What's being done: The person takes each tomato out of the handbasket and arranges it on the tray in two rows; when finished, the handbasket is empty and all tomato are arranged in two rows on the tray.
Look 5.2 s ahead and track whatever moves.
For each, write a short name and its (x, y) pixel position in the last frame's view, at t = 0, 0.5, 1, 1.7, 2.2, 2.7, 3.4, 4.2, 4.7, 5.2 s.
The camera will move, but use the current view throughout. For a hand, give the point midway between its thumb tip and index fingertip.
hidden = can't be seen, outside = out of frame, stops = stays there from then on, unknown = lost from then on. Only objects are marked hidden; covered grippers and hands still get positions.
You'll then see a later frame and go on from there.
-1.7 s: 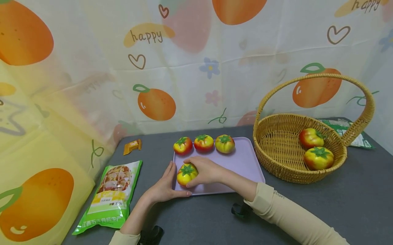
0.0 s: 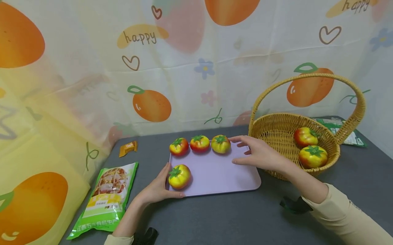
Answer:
red and yellow tomato: (313, 157) (313, 157) (313, 157) (312, 157) (311, 156) (310, 155) (296, 151) (277, 147) (268, 145) (253, 147)
right hand: (227, 151) (252, 145) (279, 146) (295, 152) (297, 155) (298, 155) (284, 149) (271, 143) (263, 141) (248, 143)

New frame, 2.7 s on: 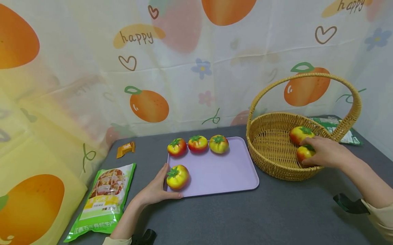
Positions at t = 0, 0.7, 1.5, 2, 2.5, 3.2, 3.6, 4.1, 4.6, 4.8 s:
red and yellow tomato: (308, 154) (294, 151) (275, 146) (266, 144) (251, 147) (228, 160) (216, 167) (206, 172) (204, 173) (204, 174)
right hand: (295, 154) (282, 149) (269, 142) (261, 140) (245, 143) (220, 158) (207, 166) (198, 170) (196, 173) (196, 174)

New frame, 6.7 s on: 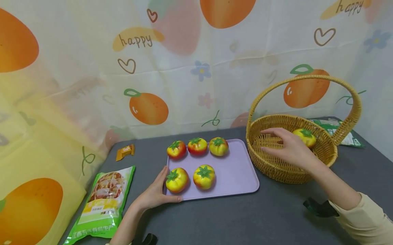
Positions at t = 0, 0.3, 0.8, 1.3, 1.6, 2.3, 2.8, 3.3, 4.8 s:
red and yellow tomato: (304, 138) (302, 138) (300, 137) (300, 137) (300, 136) (286, 140) (274, 142) (262, 144) (235, 171)
right hand: (257, 141) (270, 137) (287, 133) (290, 134) (291, 134) (277, 138) (266, 141) (254, 143) (227, 170)

